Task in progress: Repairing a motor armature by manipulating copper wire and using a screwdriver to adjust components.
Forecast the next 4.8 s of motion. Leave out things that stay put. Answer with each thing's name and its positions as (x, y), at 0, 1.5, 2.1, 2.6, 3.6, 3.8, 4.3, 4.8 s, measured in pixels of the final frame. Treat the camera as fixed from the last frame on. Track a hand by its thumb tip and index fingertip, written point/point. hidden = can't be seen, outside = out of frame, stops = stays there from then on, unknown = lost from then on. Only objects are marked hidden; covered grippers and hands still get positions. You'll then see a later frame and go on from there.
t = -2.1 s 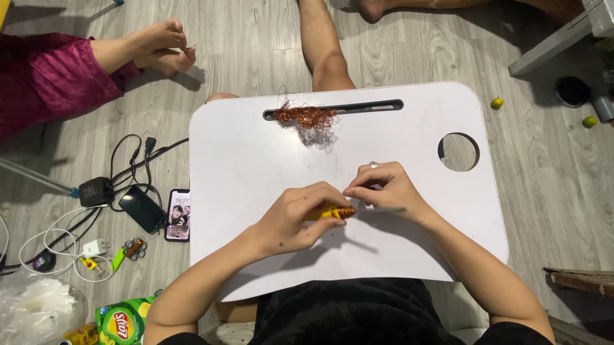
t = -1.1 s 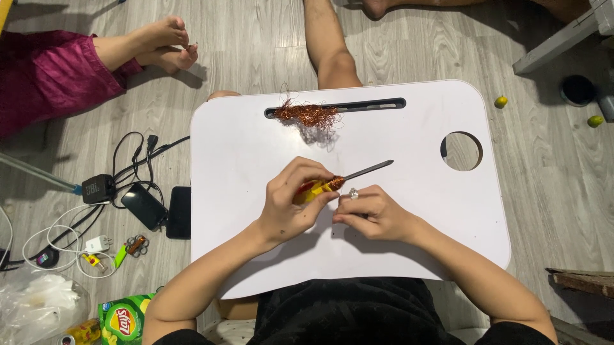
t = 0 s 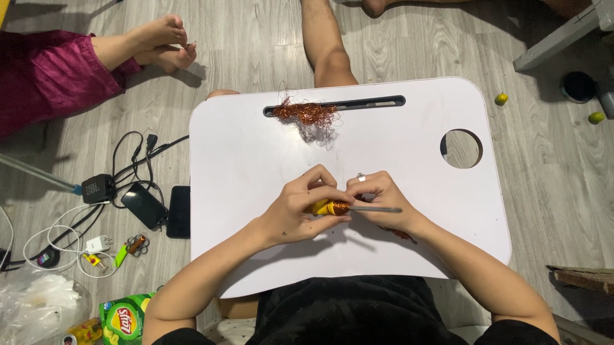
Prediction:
yellow-handled screwdriver: (340, 208) (334, 194) (337, 185) (332, 185) (336, 185) (338, 182) (326, 192) (334, 188)
copper-wound motor armature: (395, 230) (385, 231) (379, 235) (383, 234) (382, 229) (378, 226) (370, 220) (383, 222)
left hand: (347, 214)/(348, 200) (345, 203)/(346, 191) (340, 187)/(338, 179) (341, 191)/(338, 180) (341, 189)/(341, 178) (338, 183)/(341, 179) (342, 199)/(336, 185) (339, 187)/(347, 182)
right hand: (337, 202)/(341, 211) (338, 204)/(346, 211) (341, 194)/(341, 198) (344, 190)/(346, 194) (342, 191)/(346, 200) (339, 193)/(345, 201) (343, 196)/(339, 195) (340, 194)/(343, 195)

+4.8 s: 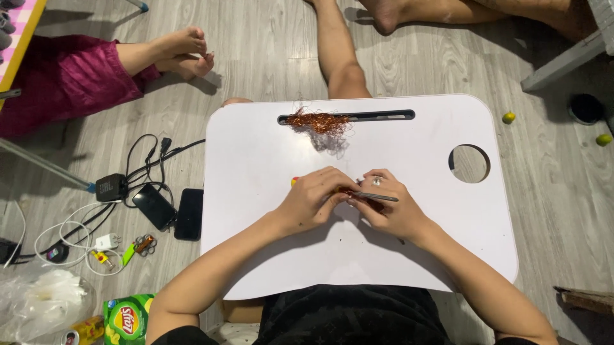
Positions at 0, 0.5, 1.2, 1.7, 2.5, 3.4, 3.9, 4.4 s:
yellow-handled screwdriver: (345, 192) (347, 200) (347, 184) (346, 196) (350, 199) (358, 224) (344, 211) (347, 224)
copper-wound motor armature: (391, 228) (388, 234) hidden hidden (410, 233) (416, 236) (412, 205) (409, 175)
left hand: (350, 191)/(358, 187) (356, 208)/(356, 196) (345, 187)/(354, 178) (351, 203)/(351, 188) (350, 203)/(358, 192) (350, 223)/(346, 222) (333, 216)/(338, 204) (336, 231)/(344, 206)
right hand: (350, 198)/(353, 200) (352, 205)/(365, 211) (350, 202)/(346, 199) (351, 201)/(351, 203) (359, 193)/(364, 204) (352, 207)/(372, 204) (353, 199)/(381, 205) (349, 204)/(383, 206)

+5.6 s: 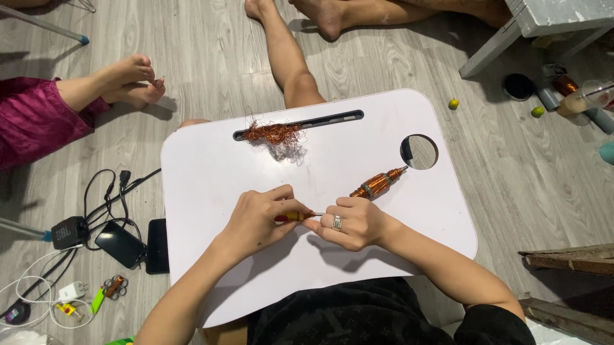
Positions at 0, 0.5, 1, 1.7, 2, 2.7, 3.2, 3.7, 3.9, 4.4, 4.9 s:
yellow-handled screwdriver: (303, 216) (305, 209) (319, 241) (310, 230) (314, 239) (299, 202) (277, 181) (309, 236) (304, 237) (287, 192) (304, 232)
left hand: (298, 221)/(304, 214) (299, 212)/(302, 211) (309, 240)/(309, 236) (295, 238)/(313, 203) (303, 245)/(312, 212) (291, 211)/(292, 213) (274, 186)/(271, 191) (297, 246)/(305, 191) (295, 246)/(305, 226) (284, 201)/(286, 202) (301, 247)/(302, 238)
right hand: (309, 222)/(326, 229) (311, 214)/(309, 216) (316, 199)/(340, 200) (320, 194)/(343, 202) (329, 202)/(342, 214) (326, 225)/(353, 224) (323, 212)/(336, 219) (320, 199)/(332, 202) (315, 213)/(327, 215) (322, 219)/(321, 218) (316, 222)/(319, 219)

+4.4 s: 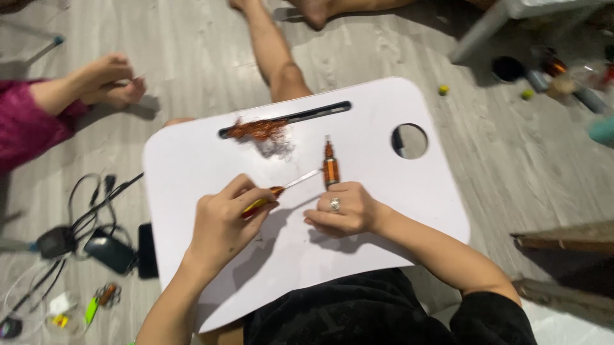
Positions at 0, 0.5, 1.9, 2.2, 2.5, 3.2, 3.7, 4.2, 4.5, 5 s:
yellow-handled screwdriver: (274, 193) (293, 233) (279, 195) (283, 201) (309, 245) (292, 223) (276, 190) (300, 229) (290, 214) (288, 217)
copper-wound motor armature: (331, 169) (331, 169) (295, 218) (307, 236) (330, 248) stops
left hand: (272, 202)/(274, 203) (291, 248)/(292, 239) (269, 203)/(270, 210) (282, 207)/(275, 215) (307, 248)/(299, 241) (293, 233)/(292, 226) (274, 198)/(275, 200) (294, 237)/(304, 189) (290, 221)/(290, 219) (286, 225)/(281, 231)
right hand: (312, 219)/(311, 217) (307, 220)/(309, 217) (314, 207)/(320, 208) (308, 208)/(313, 210) (305, 206)/(314, 210) (309, 209)/(347, 215) (309, 209)/(329, 218) (308, 197)/(325, 199) (315, 208)/(327, 215) (306, 210)/(312, 210)

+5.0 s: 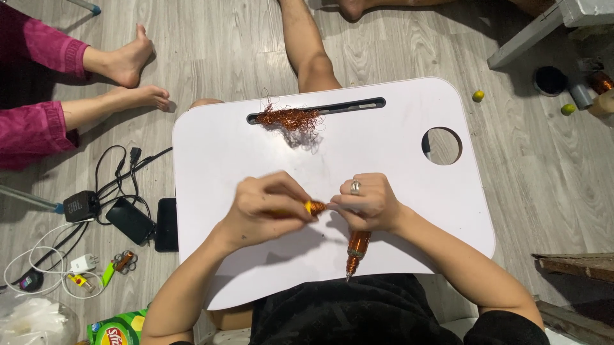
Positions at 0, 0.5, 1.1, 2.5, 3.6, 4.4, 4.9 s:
yellow-handled screwdriver: (313, 208) (309, 214) (323, 231) (328, 222) (340, 237) (344, 261) (341, 229)
copper-wound motor armature: (358, 244) (358, 244) (358, 244) (375, 239) hidden hidden (402, 189)
left hand: (310, 216)/(305, 220) (304, 221)/(323, 190) (319, 238)/(330, 218) (324, 222)/(336, 210) (337, 248)/(335, 209) (339, 275)/(350, 249) (338, 241)/(340, 223)
right hand: (330, 202)/(336, 204) (333, 211)/(348, 217) (328, 205)/(327, 206) (323, 213)/(330, 214) (338, 202)/(367, 199) (338, 202)/(366, 201) (344, 181)/(376, 188)

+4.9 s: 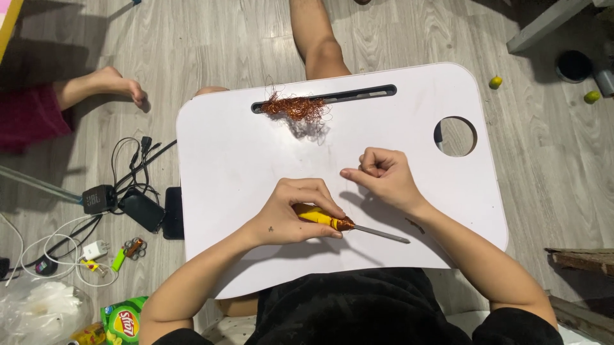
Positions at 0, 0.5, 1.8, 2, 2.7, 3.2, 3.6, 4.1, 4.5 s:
yellow-handled screwdriver: (342, 223) (311, 172) (331, 214) (319, 201) (321, 208) (319, 219) (297, 170) (325, 223) (323, 192)
left hand: (340, 235)/(342, 217) (313, 176)/(311, 167) (331, 228)/(321, 213) (320, 212)/(315, 202) (315, 216)/(313, 220) (320, 230)/(324, 212) (294, 177)/(298, 183) (323, 231)/(329, 210) (308, 199)/(312, 201)
right hand: (347, 174)/(380, 181) (330, 192)/(360, 197) (342, 183)/(378, 195) (348, 186)/(381, 196) (336, 187)/(342, 198) (330, 200)/(343, 202) (332, 192)/(333, 196) (331, 195)/(347, 196) (328, 204)/(338, 205)

